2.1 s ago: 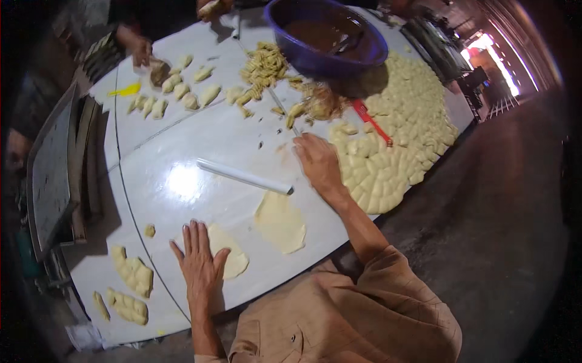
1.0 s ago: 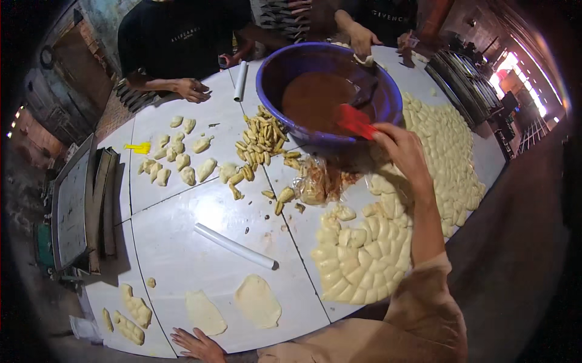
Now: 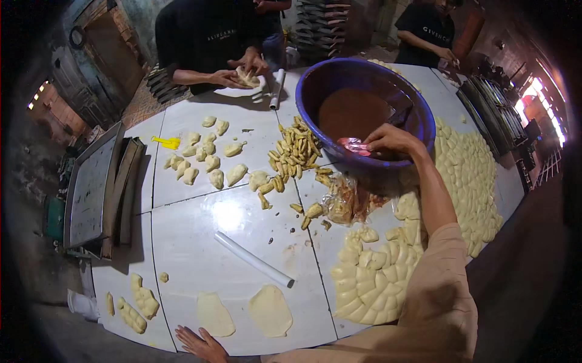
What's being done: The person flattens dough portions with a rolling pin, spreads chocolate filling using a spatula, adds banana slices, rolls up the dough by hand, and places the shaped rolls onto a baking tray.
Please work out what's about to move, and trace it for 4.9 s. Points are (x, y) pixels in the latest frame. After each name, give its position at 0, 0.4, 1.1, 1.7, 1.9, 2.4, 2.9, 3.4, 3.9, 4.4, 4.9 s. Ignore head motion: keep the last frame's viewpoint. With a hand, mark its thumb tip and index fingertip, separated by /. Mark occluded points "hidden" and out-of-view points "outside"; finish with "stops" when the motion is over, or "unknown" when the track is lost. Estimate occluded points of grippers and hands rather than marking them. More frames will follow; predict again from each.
red spatula: (360, 147) (366, 148) (312, 285) (288, 316) (291, 311) (292, 317) (332, 258) (366, 144) (366, 148) (356, 150) (251, 281)
right hand: (367, 147)/(364, 145) (374, 146)/(372, 146) (334, 272)/(327, 264) (311, 312)/(305, 304) (312, 311)/(308, 302) (317, 315)/(314, 309) (346, 260)/(344, 253) (376, 142)/(375, 136) (375, 145)/(375, 147) (364, 148)/(362, 146) (262, 279)/(262, 271)

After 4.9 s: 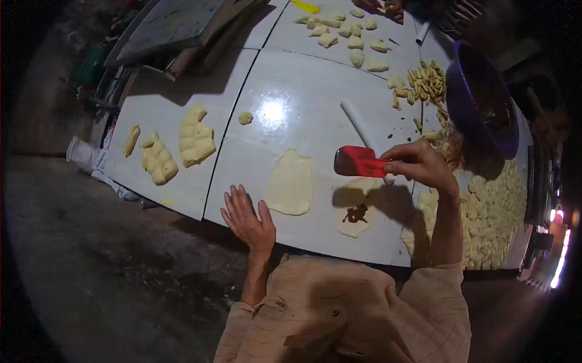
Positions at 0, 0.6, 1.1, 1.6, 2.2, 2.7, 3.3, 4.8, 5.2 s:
red spatula: (367, 164) (306, 203) (324, 204) (329, 192) (491, 143) (466, 157) (451, 164) stops
left hand: (260, 201)/(240, 185) (306, 224)/(288, 194) (307, 223)/(292, 191) (298, 228)/(283, 197) (286, 226)/(278, 202) (280, 231)/(277, 214) (280, 235)/(272, 214) (334, 234)/(334, 228) (332, 212)/(336, 204)
right hand: (387, 166)/(382, 160) (326, 213)/(327, 203) (340, 213)/(344, 206) (343, 203)/(343, 200) (494, 161)/(495, 147) (468, 166)/(471, 164) (415, 102)/(423, 96) (354, 236)/(357, 230) (368, 215)/(367, 209)

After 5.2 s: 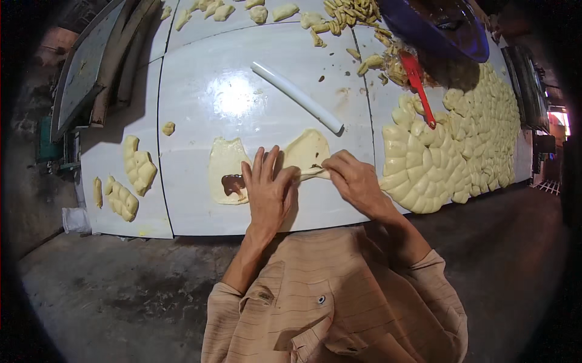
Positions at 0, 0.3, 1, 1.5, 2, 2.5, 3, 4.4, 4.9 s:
flattened dough piece: (307, 158) (308, 156) (307, 156) (306, 155) (308, 151) (312, 153) (306, 149) (301, 134) (323, 166)
white rolling pin: (298, 96) (298, 96) (298, 96) (298, 96) (298, 96) (312, 84) stops
left hand: (292, 178)/(293, 168) (305, 180)/(302, 171) (301, 179)/(295, 169) (292, 173)/(289, 163) (299, 168)/(292, 152) (305, 167)/(297, 129) (291, 160)/(293, 149) (294, 141)/(293, 129) (305, 181)/(305, 160)
right hand: (333, 168)/(330, 163) (321, 178)/(318, 167) (321, 174)/(323, 167) (326, 168)/(324, 157) (326, 159)/(327, 148) (337, 134)/(337, 113) (322, 159)/(323, 149) (317, 141)/(310, 127) (338, 148)/(334, 135)

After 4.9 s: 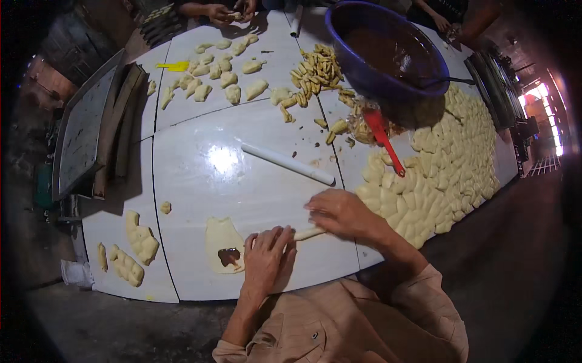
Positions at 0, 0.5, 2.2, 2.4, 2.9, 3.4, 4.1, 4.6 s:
left hand: (291, 247)/(289, 230) (240, 276)/(232, 267) (228, 271)/(221, 264) (229, 270)/(226, 264) (217, 248)/(215, 243) (231, 256)/(226, 247) (215, 251)/(211, 244) (223, 247)/(219, 237)
right hand: (316, 216)/(311, 204) (285, 117)/(291, 113) (239, 256)/(239, 251) (253, 268)/(251, 260) (250, 243)/(249, 236) (245, 255)/(245, 244) (251, 242)/(253, 236) (243, 243)/(243, 230)

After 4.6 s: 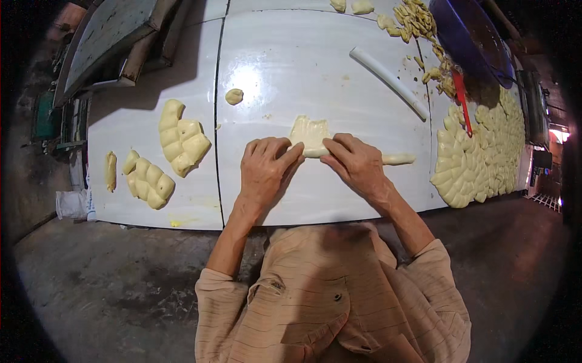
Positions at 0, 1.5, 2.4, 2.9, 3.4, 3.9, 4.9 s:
flattened dough piece: (396, 159) (396, 159) (396, 159) (400, 162) (400, 166) (251, 74) hidden
flattened dough piece: (311, 143) (309, 119) (363, 121) (397, 153) (398, 159) (253, 67) hidden
left hand: (299, 159)/(299, 145) (292, 121)/(294, 107) (343, 131)/(341, 119) (385, 162)/(386, 149) (378, 161)/(379, 155) (243, 94)/(233, 71) (152, 25)/(154, 22)
right hand: (326, 157)/(330, 142) (326, 122)/(323, 105) (381, 128)/(378, 115) (408, 159)/(405, 145) (411, 162)/(410, 148) (292, 50)/(278, 35) (160, 4)/outside

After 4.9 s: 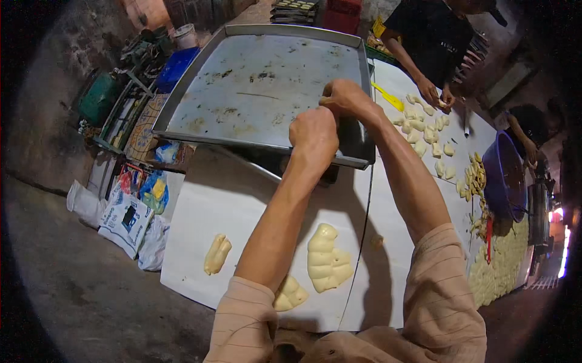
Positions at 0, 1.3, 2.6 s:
shaped dough roll: (217, 254) (224, 227) (278, 109)
left hand: (325, 130)/(324, 125) (228, 236)/(218, 223) (275, 114)/(251, 96)
right hand: (321, 100)/(327, 96) (240, 209)/(232, 202) (319, 126)/(324, 119)

